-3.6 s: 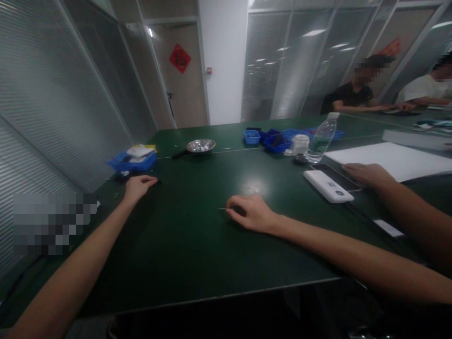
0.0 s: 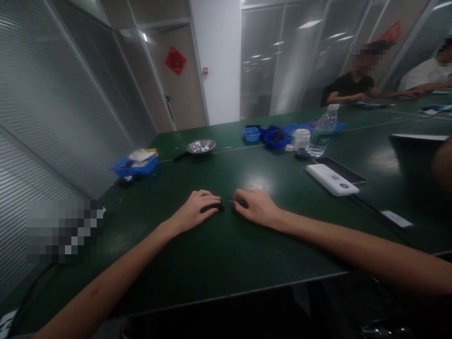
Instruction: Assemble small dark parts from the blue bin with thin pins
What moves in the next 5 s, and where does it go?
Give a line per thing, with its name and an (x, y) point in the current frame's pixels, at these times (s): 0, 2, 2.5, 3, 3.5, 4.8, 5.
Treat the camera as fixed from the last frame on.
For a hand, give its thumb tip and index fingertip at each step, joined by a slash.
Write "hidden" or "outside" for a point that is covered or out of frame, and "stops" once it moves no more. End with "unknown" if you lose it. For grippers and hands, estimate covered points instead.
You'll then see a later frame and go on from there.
small black part: (221, 207) (152, 188) (157, 187) (164, 187) (220, 210) (223, 212) (224, 214)
thin metal pin: (231, 201) (231, 202) (231, 202) (230, 203) (227, 207) stops
left hand: (213, 217)/(221, 211) (147, 194)/(145, 193) (149, 198)/(148, 198) (160, 195)/(161, 195) (215, 218)/(218, 216) (217, 222)/(225, 218) (219, 223)/(228, 220)
right hand: (233, 211)/(233, 209) (233, 212)/(234, 210) (233, 212)/(234, 209) (232, 213)/(232, 211) (231, 218)/(229, 214) (229, 222)/(228, 219) (228, 223)/(227, 219)

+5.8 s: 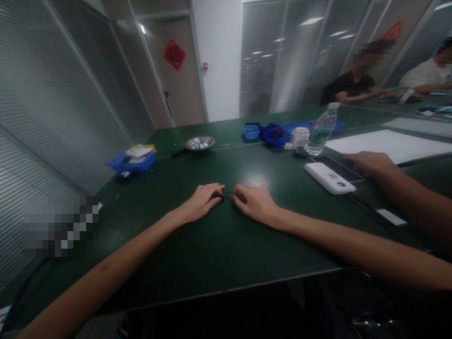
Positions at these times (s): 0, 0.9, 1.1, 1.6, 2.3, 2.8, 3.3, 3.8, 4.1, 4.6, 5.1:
small black part: (221, 197) (150, 185) (152, 186) (152, 186) (152, 186) (152, 186) (153, 186) (200, 194) (218, 207) (218, 208) (221, 212)
thin metal pin: (230, 196) (230, 196) (230, 196) (230, 196) (230, 197) (230, 197) (230, 196) (226, 200) (225, 204) (223, 206) hidden
left hand: (217, 207)/(221, 206) (143, 191)/(146, 189) (141, 193)/(141, 187) (138, 193)/(137, 194) (148, 192)/(146, 189) (149, 193)/(148, 190) (149, 194)/(147, 191) (193, 206)/(200, 203) (211, 217)/(215, 216) (212, 218)/(214, 216) (218, 223)/(222, 218)
right hand: (232, 206)/(233, 204) (231, 206)/(232, 204) (232, 207)/(233, 205) (231, 207)/(232, 205) (232, 207)/(233, 206) (232, 207)/(233, 205) (232, 207)/(233, 206) (229, 210)/(229, 207) (229, 215)/(228, 212) (227, 217)/(226, 213) (225, 218)/(223, 215)

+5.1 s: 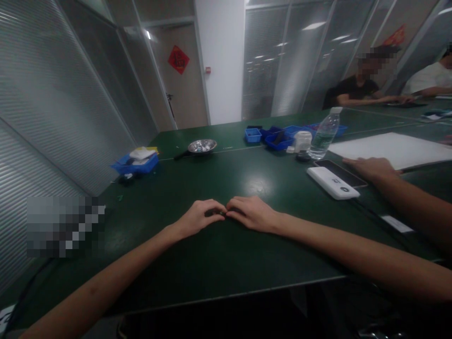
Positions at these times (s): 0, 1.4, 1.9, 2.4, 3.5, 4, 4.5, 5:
small black part: (222, 216) (158, 185) (157, 186) (157, 186) (157, 186) (157, 186) (157, 186) (180, 194)
left hand: (220, 226)/(224, 221) (159, 193)/(159, 190) (150, 191)/(150, 188) (151, 192)/(151, 192) (154, 188)/(152, 186) (153, 192)/(151, 190) unknown

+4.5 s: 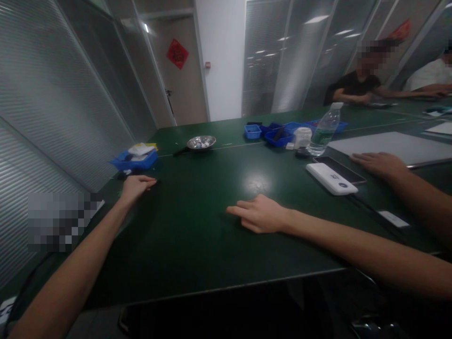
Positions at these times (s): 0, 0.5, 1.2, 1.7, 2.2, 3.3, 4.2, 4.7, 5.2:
small black part: (157, 182) (179, 190) (224, 207) (225, 209) (225, 209) (216, 206) (156, 181) stops
right hand: (239, 227)/(224, 217) (238, 221)/(221, 208) (235, 216)/(230, 210) (234, 218)/(227, 213) (231, 215)/(226, 210) (234, 213)/(230, 209) stops

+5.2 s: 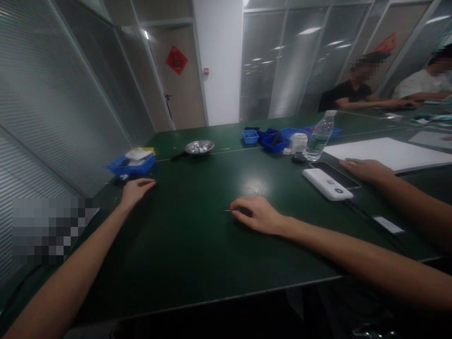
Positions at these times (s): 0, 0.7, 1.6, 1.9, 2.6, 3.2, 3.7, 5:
small black part: (154, 186) hidden (220, 212) (220, 213) (222, 216) (224, 218) (223, 217) (193, 201)
left hand: (151, 191)/(149, 189) (154, 194)/(152, 197) (214, 222)/(216, 218) (214, 221)/(217, 218) (216, 225)/(220, 220) (218, 228)/(223, 223) (217, 228)/(222, 223) (183, 208)/(190, 206)

